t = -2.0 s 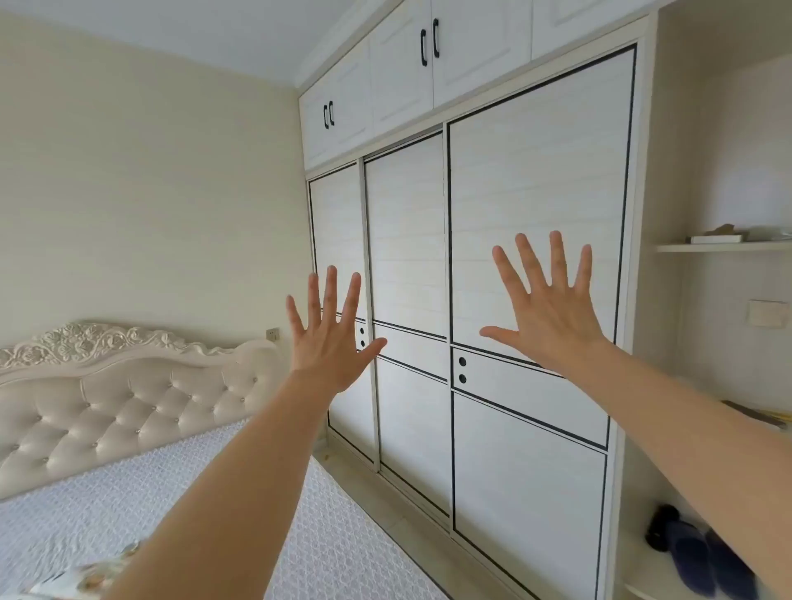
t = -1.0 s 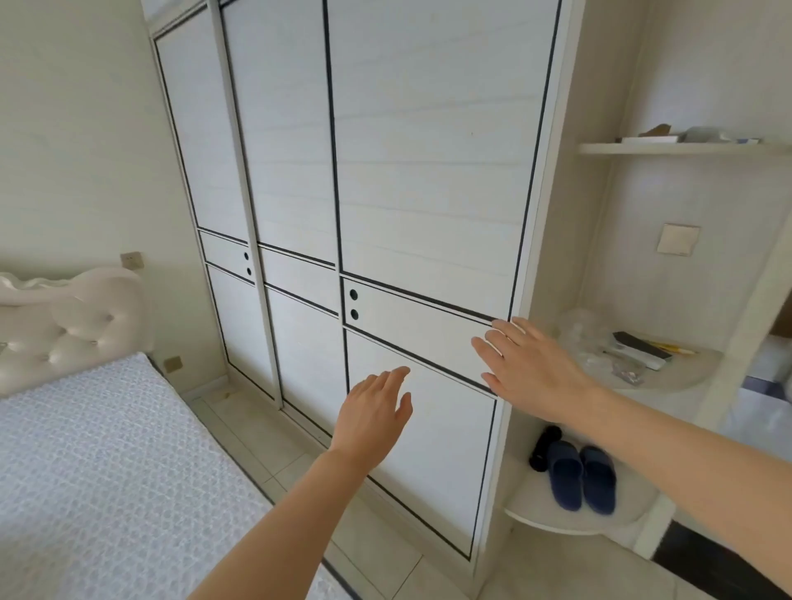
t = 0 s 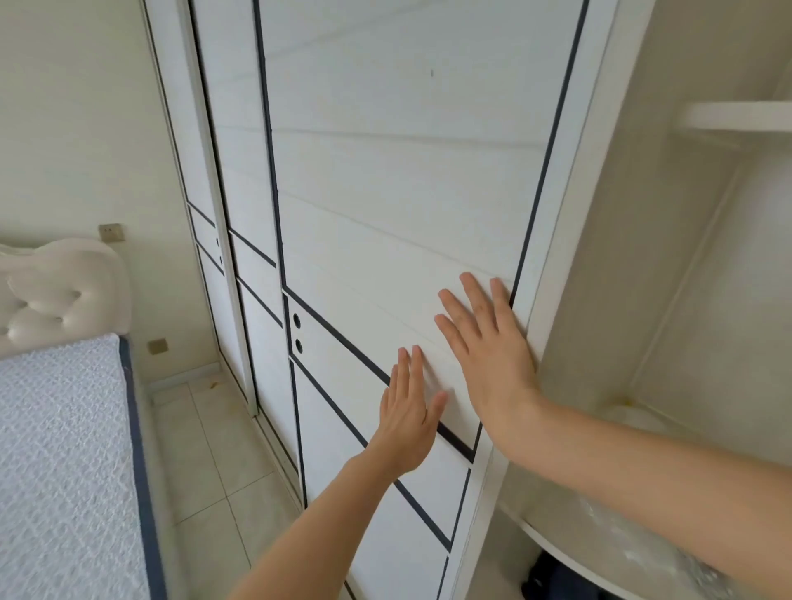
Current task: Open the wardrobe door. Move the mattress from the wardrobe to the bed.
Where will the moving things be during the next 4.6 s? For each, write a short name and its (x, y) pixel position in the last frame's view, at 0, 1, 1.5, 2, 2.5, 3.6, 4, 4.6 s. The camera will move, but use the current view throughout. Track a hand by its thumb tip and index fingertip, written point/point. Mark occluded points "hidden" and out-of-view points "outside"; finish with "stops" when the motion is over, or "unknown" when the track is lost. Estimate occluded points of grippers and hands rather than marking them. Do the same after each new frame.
white sliding wardrobe door with black trim: (377, 297) (323, 260) (279, 237) (257, 218) (237, 206) (294, 234) stops
left hand: (446, 388)/(413, 345) (371, 336)/(349, 302) (321, 288)/(309, 270) (294, 260)/(279, 251) (278, 250)/(264, 239) (271, 248)/(282, 241) (390, 286)/(393, 280) (454, 260)/(457, 253)
right hand: (460, 373)/(434, 306) (348, 294)/(350, 254) (316, 245)/(307, 211) (285, 224)/(274, 198) (265, 214)/(256, 191) (336, 253)/(329, 243) (439, 279)/(440, 266) (485, 269)/(502, 264)

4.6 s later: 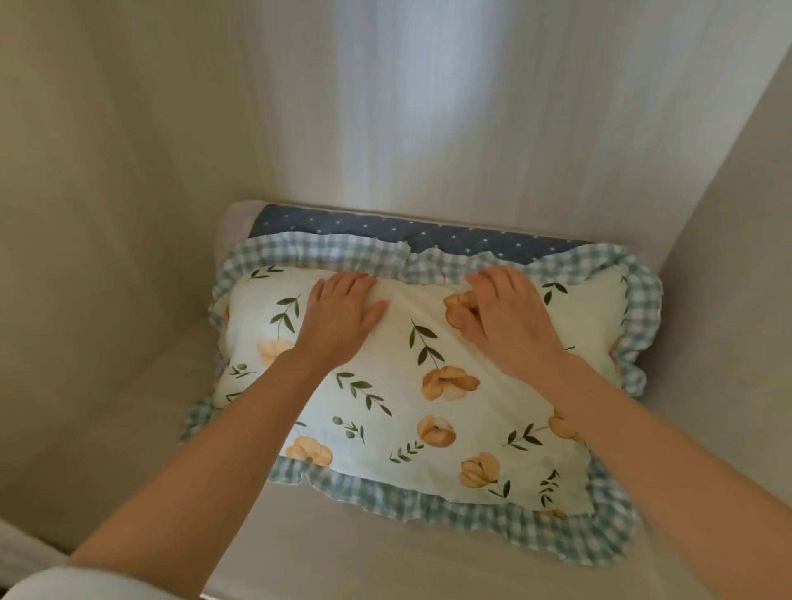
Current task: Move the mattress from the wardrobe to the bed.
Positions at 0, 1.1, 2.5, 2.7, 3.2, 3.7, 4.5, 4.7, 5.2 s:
pink-grey foam pad with blue quilted panel: (415, 233) (425, 253) (387, 332) (381, 294) (362, 300) (292, 367) hidden hidden hidden
left hand: (380, 299)/(370, 278) (383, 237)/(369, 215) (285, 352)/(321, 366) (275, 308)/(315, 306) (239, 286)/(262, 271) unknown
right hand: (461, 308)/(474, 285) (454, 254)/(491, 241) (402, 341)/(475, 317) (406, 304)/(492, 288) (473, 364)/(570, 358) unknown

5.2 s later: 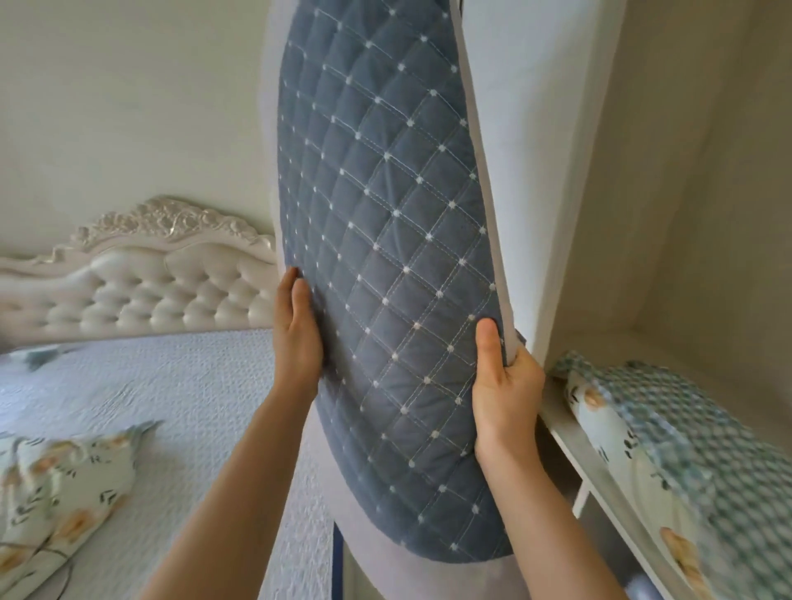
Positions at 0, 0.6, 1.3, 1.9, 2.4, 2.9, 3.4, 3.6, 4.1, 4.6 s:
pink-grey foam pad with blue quilted panel: (390, 309) (331, 285) (324, 302) (298, 294) (290, 307) (287, 329) (278, 356) (277, 357) (275, 354) (268, 344)
left hand: (298, 281)/(296, 265) (254, 278)/(265, 299) (281, 299)/(267, 313) (279, 284)/(256, 287) (280, 295)/(262, 302) (282, 316)/(271, 328) (274, 340)/(260, 350) (277, 341)/(259, 353) (276, 339)/(269, 365) (268, 333)/(257, 353)
right hand: (486, 324)/(475, 348) (412, 268)/(409, 274) (356, 269)/(372, 259) (319, 262)/(329, 254) (303, 268)/(305, 266) (284, 288)/(281, 288) (280, 326)/(279, 326) (284, 327)/(283, 327) (322, 322)/(333, 325) (315, 314)/(323, 318)

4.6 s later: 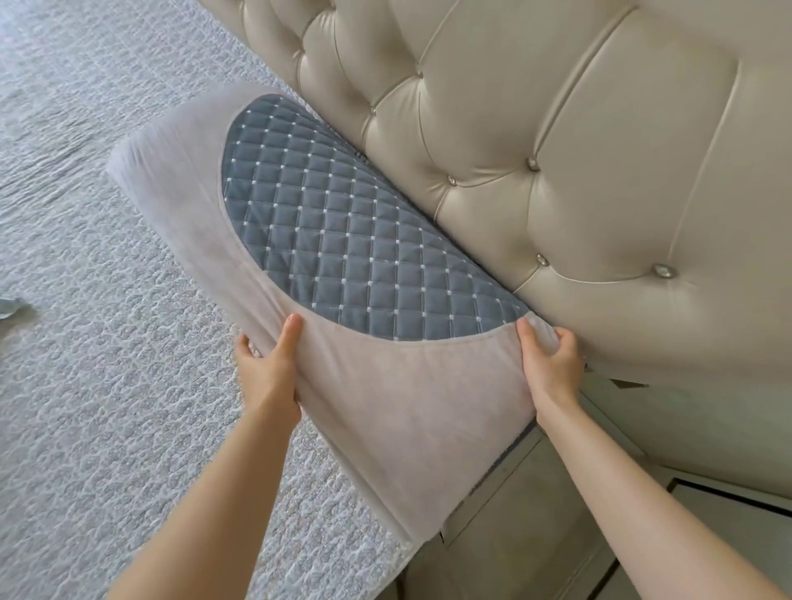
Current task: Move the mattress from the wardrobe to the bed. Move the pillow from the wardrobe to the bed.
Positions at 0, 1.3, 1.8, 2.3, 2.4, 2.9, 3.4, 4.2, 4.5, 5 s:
pink-grey foam pad with blue quilted panel: (340, 278) (346, 259) stops
left hand: (298, 311)/(249, 330) (322, 397)/(299, 374) (162, 589)/(178, 556) outside outside unknown
right hand: (523, 320)/(542, 331) (506, 362)/(530, 343) (317, 535)/(333, 482) outside outside unknown

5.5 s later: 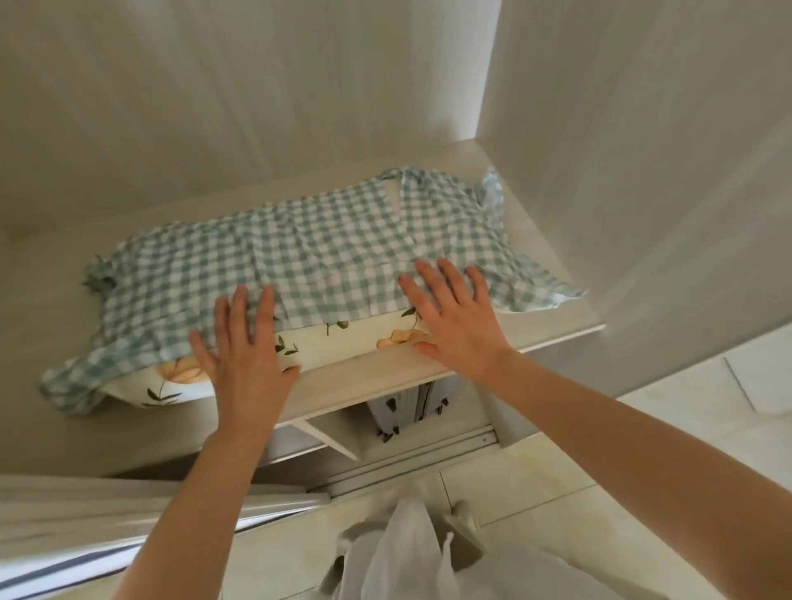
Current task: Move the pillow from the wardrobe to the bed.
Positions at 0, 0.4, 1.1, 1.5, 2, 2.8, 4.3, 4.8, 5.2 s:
floral pillow with checked ruffle: (322, 285) (313, 280) (343, 254) (476, 310) (540, 510) outside outside hidden hidden
left hand: (294, 373)/(265, 291) (284, 347)/(265, 302) (265, 297)/(274, 264) (362, 333)/(379, 293) outside/(426, 584) outside unknown
right hand: (419, 348)/(410, 275) (406, 335)/(408, 270) (433, 270)/(427, 231) (535, 317)/(534, 275) (585, 437)/(570, 394) outside outside unknown

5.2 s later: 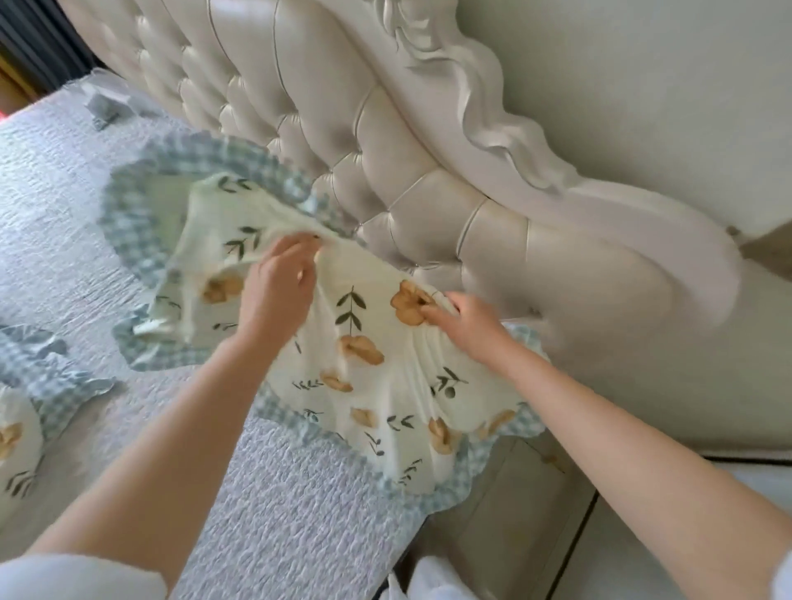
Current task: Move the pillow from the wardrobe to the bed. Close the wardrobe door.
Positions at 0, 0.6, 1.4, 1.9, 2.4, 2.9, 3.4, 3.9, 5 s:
floral pillow with checked ruffle: (340, 334) (353, 328) (323, 298) (338, 313) (339, 313) (340, 311) (341, 317) (341, 317) hidden
left hand: (308, 263)/(317, 244) (333, 382)/(322, 390) (311, 322)/(303, 326) (329, 337)/(313, 339) (344, 353)/(309, 380) (338, 426)/(339, 424) (199, 579)/(212, 569) outside unknown
right hand: (423, 306)/(435, 321) (443, 312)/(463, 298) (433, 266)/(437, 273) (472, 288)/(472, 290) (441, 307)/(460, 296) (455, 360)/(477, 336) (308, 492)/(317, 459) outside unknown

